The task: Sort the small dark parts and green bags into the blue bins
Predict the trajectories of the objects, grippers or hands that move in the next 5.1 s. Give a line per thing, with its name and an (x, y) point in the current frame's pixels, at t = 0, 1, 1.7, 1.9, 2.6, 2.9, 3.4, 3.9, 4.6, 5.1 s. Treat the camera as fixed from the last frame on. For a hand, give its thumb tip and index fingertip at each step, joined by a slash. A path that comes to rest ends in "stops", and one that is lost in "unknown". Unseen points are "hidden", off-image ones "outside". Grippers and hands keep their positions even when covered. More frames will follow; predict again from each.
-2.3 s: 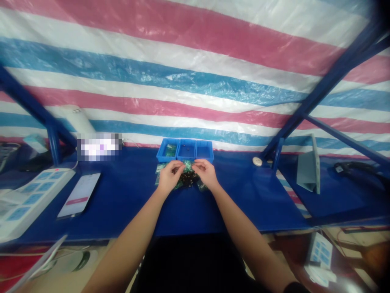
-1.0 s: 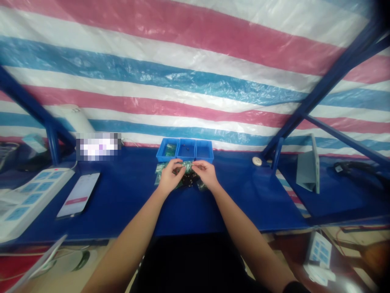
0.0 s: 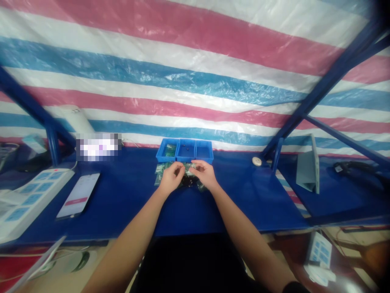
small green bag: (188, 168) (188, 166) (188, 165) (188, 166) (188, 166) (188, 168) (168, 155) (171, 149) stops
left hand: (185, 169)/(184, 170) (183, 167)/(182, 167) (184, 168)/(182, 164) (185, 168)/(182, 160) (184, 168)/(182, 159) (187, 171)/(186, 165) (164, 156)/(162, 153) (174, 162)/(176, 161) (181, 167)/(183, 165) (189, 173)/(191, 173)

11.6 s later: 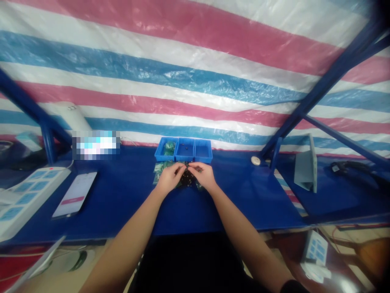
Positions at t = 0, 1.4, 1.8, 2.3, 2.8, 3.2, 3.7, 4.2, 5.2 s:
small dark part: (187, 165) (193, 163) (202, 158) hidden hidden hidden hidden hidden hidden
right hand: (190, 168)/(189, 164) (194, 164)/(195, 161) (203, 158)/(204, 156) (206, 159)/(204, 158) (191, 170)/(189, 168) (189, 173)/(188, 170) (192, 168)/(189, 166) stops

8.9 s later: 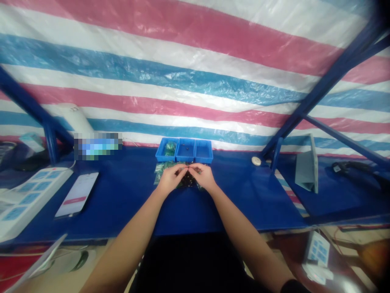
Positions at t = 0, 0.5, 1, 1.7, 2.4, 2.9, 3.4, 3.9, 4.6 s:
small dark part: (188, 166) (190, 166) (189, 165) (206, 156) hidden hidden hidden hidden hidden
small dark part: hidden hidden hidden hidden hidden (201, 164) (186, 167) stops
right hand: (190, 170)/(188, 167) (189, 170)/(188, 169) (191, 169)/(190, 167) (207, 156)/(207, 155) (205, 166)/(205, 165) (202, 166)/(200, 164) (190, 170)/(187, 167) stops

